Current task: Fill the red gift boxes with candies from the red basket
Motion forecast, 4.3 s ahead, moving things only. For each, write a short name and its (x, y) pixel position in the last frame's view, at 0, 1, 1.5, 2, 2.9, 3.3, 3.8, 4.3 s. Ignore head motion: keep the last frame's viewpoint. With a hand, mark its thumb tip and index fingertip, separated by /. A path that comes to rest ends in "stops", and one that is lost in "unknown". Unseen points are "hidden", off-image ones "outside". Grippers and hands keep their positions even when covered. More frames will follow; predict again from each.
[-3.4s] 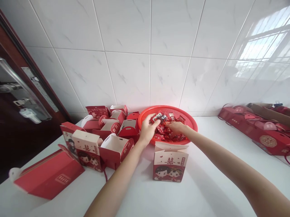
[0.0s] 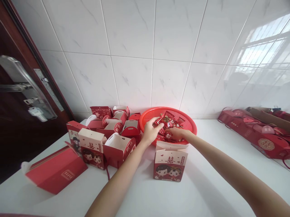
handful of red wrapped candies: (158, 121) (158, 121) (155, 115) (158, 115) (157, 121) (156, 121) stops
left hand: (164, 123)/(163, 118) (163, 122)/(160, 117) (158, 117)/(155, 114) (160, 118)/(157, 114) (164, 121)/(162, 118) (162, 120)/(160, 119) (158, 119)/(157, 116) (158, 119)/(157, 117)
right hand: (171, 138)/(165, 135) (171, 141)/(164, 139) (171, 114)/(169, 112) (173, 113)/(172, 113) (169, 116)/(169, 116) (168, 116)/(168, 116) (173, 136)/(168, 128) (173, 144)/(164, 145)

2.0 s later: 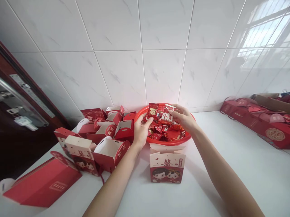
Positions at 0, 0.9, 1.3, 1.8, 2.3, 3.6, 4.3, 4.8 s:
handful of red wrapped candies: (152, 113) (152, 120) (151, 121) (149, 120) stops
left hand: (154, 117)/(151, 112) (159, 120)/(157, 116) (156, 118)/(155, 117) (153, 117)/(152, 115) stops
right hand: (168, 110)/(167, 109) (163, 114)/(164, 114) (162, 114)/(163, 114) (171, 134)/(166, 126) (171, 142)/(162, 145) (166, 114)/(171, 114) (161, 116)/(165, 116) (164, 122)/(166, 120)

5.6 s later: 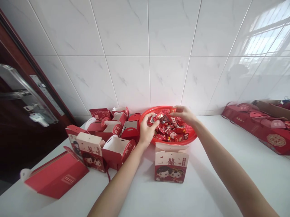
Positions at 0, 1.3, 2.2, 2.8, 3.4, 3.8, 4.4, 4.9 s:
handful of red wrapped candies: (155, 119) (166, 126) (165, 129) (169, 125) (163, 133) (164, 136) (162, 139) (159, 140)
left hand: (158, 120)/(155, 114) (169, 128)/(171, 121) (166, 133)/(169, 126) (172, 125)/(167, 118) (159, 136)/(162, 131) (158, 137)/(164, 132) (158, 138)/(165, 136) (159, 142)/(164, 138)
right hand: (168, 114)/(172, 115) (188, 144)/(180, 151) (172, 145)/(173, 149) (174, 138)/(176, 142) (177, 138)/(181, 145) (177, 147)/(179, 144) (180, 151)/(164, 141) (179, 152)/(171, 143)

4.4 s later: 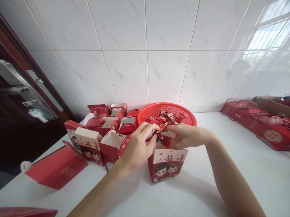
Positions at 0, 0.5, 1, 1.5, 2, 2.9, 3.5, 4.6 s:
cream and red gift box with cartoon couple: (166, 163) (167, 163) (167, 163) (167, 161) (166, 160) (167, 161) (162, 156) (163, 154)
handful of red wrapped candies: (158, 134) (155, 135) (151, 131) (153, 137) (153, 134) hidden hidden hidden
left hand: (154, 133)/(160, 131) (155, 137)/(160, 133) (155, 135)/(158, 132) (155, 138)/(159, 136) (155, 135)/(160, 128) (165, 145)/(160, 159) (155, 140)/(157, 124) (159, 143)/(155, 144)
right hand: (176, 146)/(161, 136) (175, 147)/(167, 138) (172, 147)/(164, 136) (175, 145)/(168, 139) (172, 146)/(162, 135) (172, 148)/(165, 139) (171, 152)/(173, 142) (174, 153)/(181, 145)

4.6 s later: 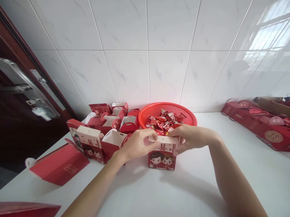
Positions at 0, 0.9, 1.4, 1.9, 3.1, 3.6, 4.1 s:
cream and red gift box with cartoon couple: (163, 153) (162, 154) (162, 156) (162, 158) (258, 139) (254, 136) (251, 157)
left hand: (159, 142)/(155, 143) (160, 141)/(160, 141) (156, 143)/(159, 147) (154, 144)/(157, 142) (159, 157)/(158, 165) (163, 166)/(163, 172) (171, 174)/(164, 180)
right hand: (174, 152)/(181, 144) (172, 144)/(179, 141) (170, 142)/(179, 143) (170, 141)/(179, 141) (280, 126)/(267, 125) (259, 122)/(270, 114) outside

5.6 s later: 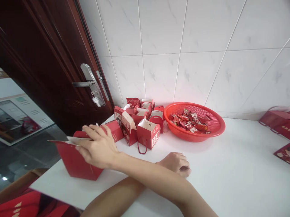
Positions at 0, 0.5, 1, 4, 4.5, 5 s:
plain red gift box with white label: (79, 159) (159, 132) (207, 156) (195, 154) stops
right hand: (73, 147)/(73, 143) (175, 110)/(169, 122) (197, 128)/(205, 141) (181, 132)/(176, 122) (184, 134)/(177, 128) unknown

